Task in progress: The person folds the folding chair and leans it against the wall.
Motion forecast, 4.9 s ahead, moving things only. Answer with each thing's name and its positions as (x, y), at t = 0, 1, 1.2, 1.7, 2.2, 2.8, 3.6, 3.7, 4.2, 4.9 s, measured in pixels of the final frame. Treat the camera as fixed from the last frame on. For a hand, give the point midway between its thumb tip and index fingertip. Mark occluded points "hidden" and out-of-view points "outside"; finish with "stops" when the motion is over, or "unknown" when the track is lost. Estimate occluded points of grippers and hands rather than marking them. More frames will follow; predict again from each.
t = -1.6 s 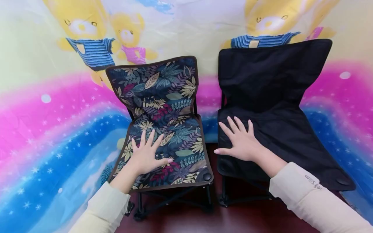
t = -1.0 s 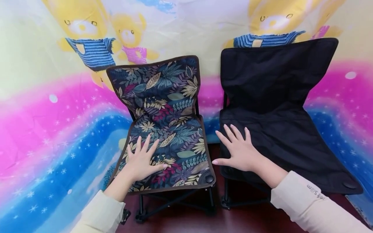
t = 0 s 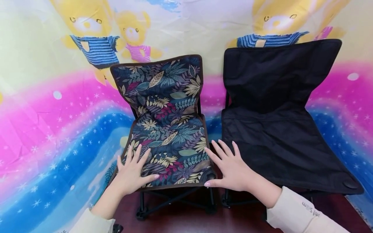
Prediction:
left hand: (155, 162) (146, 171) (144, 174) (141, 177) (140, 180) (136, 181) (125, 184) (123, 184) (120, 184) (118, 184)

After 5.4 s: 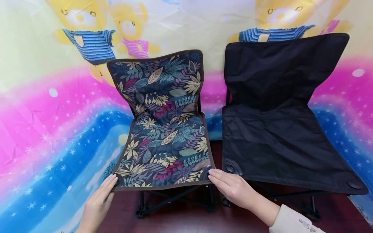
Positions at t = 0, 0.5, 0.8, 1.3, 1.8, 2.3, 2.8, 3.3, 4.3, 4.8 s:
left hand: (117, 185) (117, 181) (118, 178) (119, 176) (121, 173) (122, 169) (122, 165) (123, 161) (126, 157) (128, 156)
right hand: (215, 181) (212, 177) (211, 176) (211, 174) (208, 171) (206, 168) (203, 164) (200, 161) (197, 159) (195, 158)

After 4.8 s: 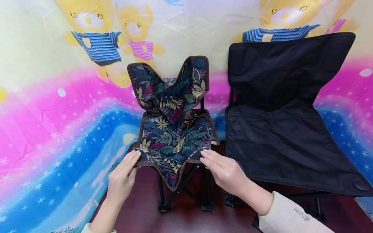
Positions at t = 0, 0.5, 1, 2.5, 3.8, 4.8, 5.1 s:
left hand: (141, 159) (143, 158) (144, 157) (151, 154) (153, 153) (153, 150) (154, 149)

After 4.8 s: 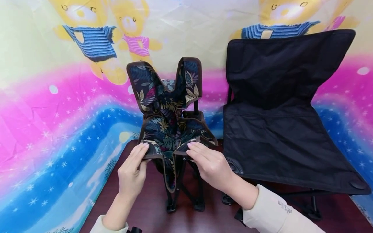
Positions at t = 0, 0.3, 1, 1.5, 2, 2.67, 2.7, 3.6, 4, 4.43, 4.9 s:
left hand: (150, 150) (151, 149) (154, 149) (156, 149) (157, 149) (160, 149) (160, 149) (162, 149) (162, 148) (161, 150) (161, 152)

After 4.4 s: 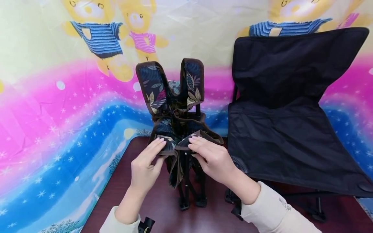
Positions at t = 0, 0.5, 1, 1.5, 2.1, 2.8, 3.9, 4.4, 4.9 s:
left hand: (167, 148) (167, 150) (161, 152) (158, 158) (162, 166) (166, 176) (174, 181) (176, 183) (179, 184)
right hand: (192, 150) (193, 150) (199, 149) (203, 157) (203, 167) (204, 174) (205, 179) stops

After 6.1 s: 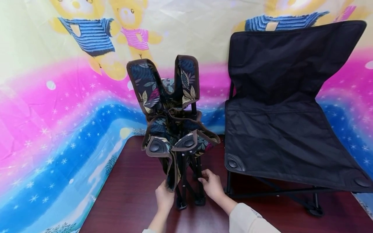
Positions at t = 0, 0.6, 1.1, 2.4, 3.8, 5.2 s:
leaf-patterned folding chair: (173, 126) (173, 123) (172, 120) (172, 115) (171, 110) (169, 107)
left hand: (176, 186) (176, 184) (174, 180) (175, 170) (174, 161) (172, 155)
right hand: (201, 177) (201, 175) (200, 171) (198, 164) (198, 156) (197, 151)

